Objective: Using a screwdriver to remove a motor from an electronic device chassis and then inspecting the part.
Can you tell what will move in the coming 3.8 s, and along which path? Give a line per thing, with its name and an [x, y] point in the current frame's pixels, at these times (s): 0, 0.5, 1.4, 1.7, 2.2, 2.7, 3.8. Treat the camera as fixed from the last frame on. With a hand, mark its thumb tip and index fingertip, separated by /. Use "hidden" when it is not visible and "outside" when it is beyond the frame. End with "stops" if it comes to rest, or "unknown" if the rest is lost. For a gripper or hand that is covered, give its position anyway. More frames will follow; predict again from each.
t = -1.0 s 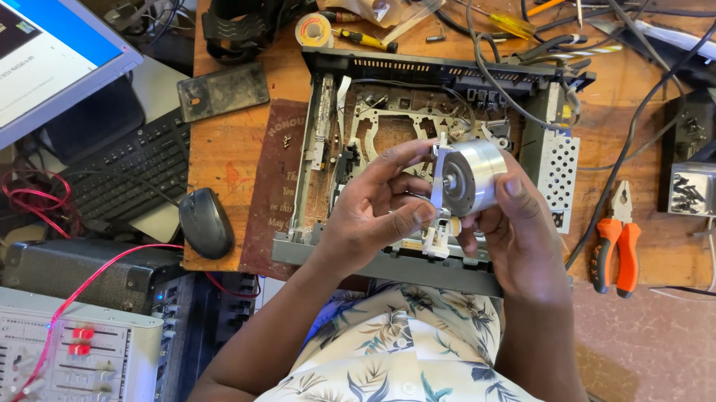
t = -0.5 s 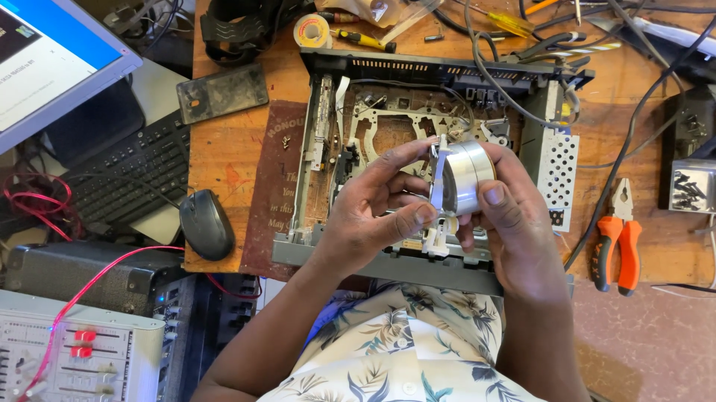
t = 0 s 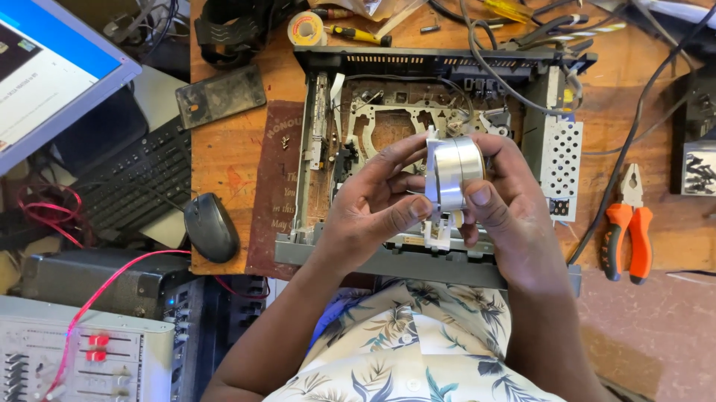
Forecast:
left hand: [422, 204]/[423, 138] [431, 205]/[426, 138] [432, 206]/[424, 134] [434, 212]/[424, 135] [437, 216]/[424, 136] [444, 222]/[426, 137] [428, 203]/[415, 132]
right hand: [471, 188]/[456, 151] [485, 180]/[453, 156] [482, 179]/[456, 155] [489, 178]/[456, 160] [483, 180]/[455, 168] [485, 182]/[458, 169] [479, 181]/[440, 162]

